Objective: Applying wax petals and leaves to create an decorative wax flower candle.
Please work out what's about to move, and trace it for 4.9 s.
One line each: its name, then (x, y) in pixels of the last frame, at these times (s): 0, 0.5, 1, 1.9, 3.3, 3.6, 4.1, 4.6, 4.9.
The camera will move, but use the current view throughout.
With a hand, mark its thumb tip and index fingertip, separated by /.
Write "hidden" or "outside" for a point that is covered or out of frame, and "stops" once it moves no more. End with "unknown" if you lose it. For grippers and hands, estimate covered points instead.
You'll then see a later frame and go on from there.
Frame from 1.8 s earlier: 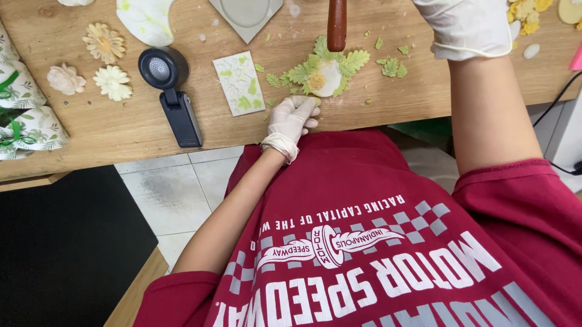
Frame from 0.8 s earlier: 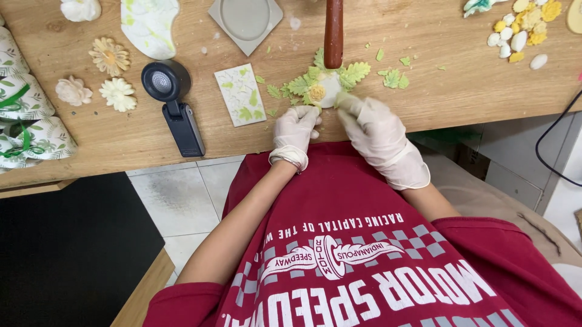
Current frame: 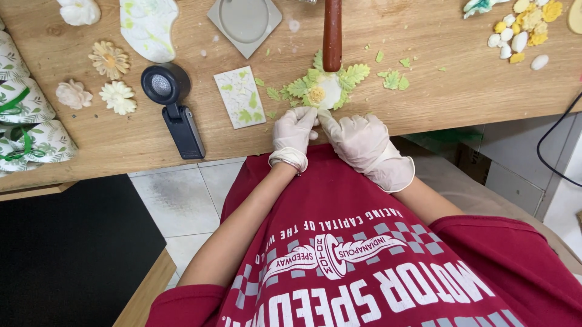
left hand: (314, 110)/(315, 112) (310, 113)/(303, 117) (315, 104)/(304, 111) (316, 104)/(305, 111) (320, 105)/(303, 113) (305, 100)/(297, 112) (304, 99)/(298, 97) (310, 99)/(301, 102) (306, 99)/(301, 102)
right hand: (334, 130)/(322, 110) (335, 129)/(321, 106) (332, 127)/(320, 106) (364, 96)/(364, 83) (367, 97)/(369, 85) stops

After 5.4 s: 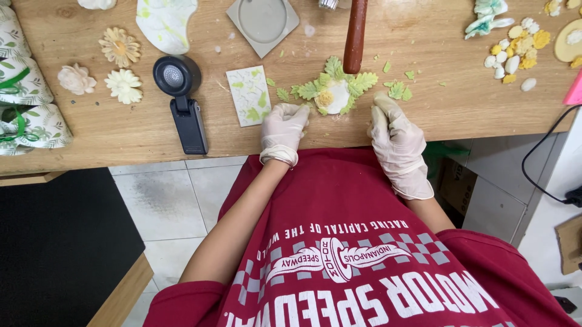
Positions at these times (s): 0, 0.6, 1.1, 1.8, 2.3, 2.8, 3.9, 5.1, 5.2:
dark blue handheld fan: (181, 101) (181, 101) (181, 101) (184, 91) (166, 118) (198, 166) (241, 168) (250, 142) (252, 142)
left hand: (306, 106)/(302, 111) (301, 124)/(298, 130) (310, 128)/(310, 125) (231, 111)/(222, 110) (172, 135)/(180, 120) (176, 230)/(220, 186) (231, 183)/(265, 162) (224, 188)/(240, 189) (226, 187)/(242, 188)
right hand: (374, 111)/(375, 99) (309, 135)/(303, 115) (326, 131)/(319, 134) (353, 101)/(346, 96) (265, 115)/(262, 106) (220, 167)/(208, 161) (240, 196)/(234, 152) (258, 160)/(251, 126) (258, 159)/(251, 125)

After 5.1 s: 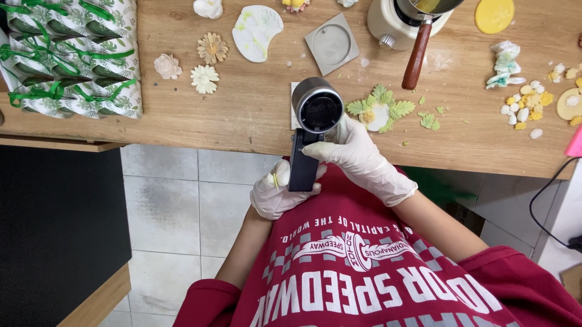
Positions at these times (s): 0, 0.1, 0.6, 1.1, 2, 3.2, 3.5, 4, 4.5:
dark blue handheld fan: (310, 134) (310, 134) (264, 123) (238, 88) (244, 93) stops
small metal ladle spoon: hidden hidden hidden hidden (428, 6) hidden hidden (444, 100) (370, 143)
left hand: (269, 175)/(282, 180) (271, 175)/(283, 179) (258, 170)/(261, 166) (255, 131)/(253, 127) (252, 137)/(246, 132) (268, 132)/(263, 125) (263, 130)/(257, 127) (292, 136)/(288, 136) (297, 142)/(294, 142)
right hand: (310, 151)/(308, 124) (310, 152)/(308, 124) (341, 158)/(336, 138) (422, 123)/(422, 114) outside unknown

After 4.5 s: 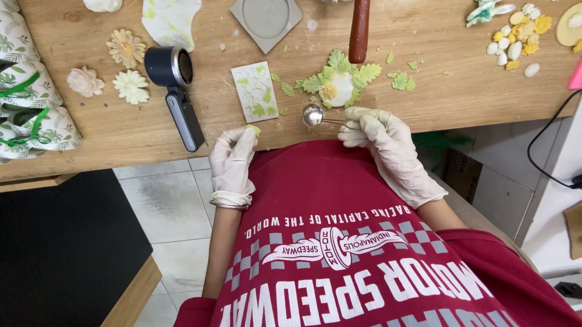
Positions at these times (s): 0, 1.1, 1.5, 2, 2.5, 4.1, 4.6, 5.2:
left hand: (250, 133)/(248, 133) (259, 136)/(256, 135) (264, 137)/(261, 137) (266, 137)/(265, 138) (265, 136)/(264, 138) (310, 100)/(306, 105) stops

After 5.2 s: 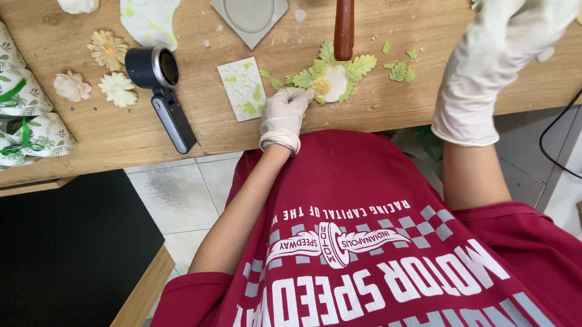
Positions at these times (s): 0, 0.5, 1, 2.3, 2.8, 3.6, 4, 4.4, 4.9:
left hand: (310, 91)/(307, 97) (310, 90)/(307, 97) (311, 90)/(307, 96) (311, 88)/(307, 98) (312, 88)/(307, 97) (309, 90)/(306, 90) (309, 89)/(307, 89) (306, 86)/(305, 91) (277, 113)/(272, 108)
right hand: outside (346, 51)/(345, 44) (334, 58)/(330, 38) (331, 56)/(330, 35) (331, 57)/(331, 34) (341, 42)/(343, 32) (338, 46)/(343, 35) (401, 27)/(400, 15) (411, 98)/(410, 89)

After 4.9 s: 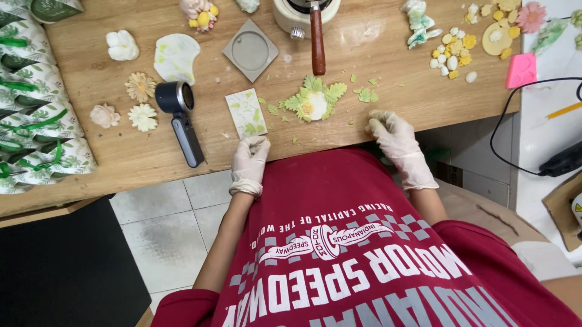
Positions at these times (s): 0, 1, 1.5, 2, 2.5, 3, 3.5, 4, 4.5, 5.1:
left hand: (268, 142)/(263, 139) (271, 150)/(256, 133) (292, 155)/(285, 140) (302, 143)/(297, 136) (298, 137)/(291, 136) (292, 132)/(289, 128) (289, 131)/(288, 127) (282, 136)/(281, 137) stops
right hand: (373, 121)/(371, 116) (357, 136)/(356, 127) (366, 131)/(361, 120) (381, 123)/(378, 114) (384, 123)/(379, 113) (381, 122)/(376, 113) (384, 124)/(377, 114) (382, 110)/(377, 107) (363, 71)/(360, 60) (360, 78)/(361, 67)

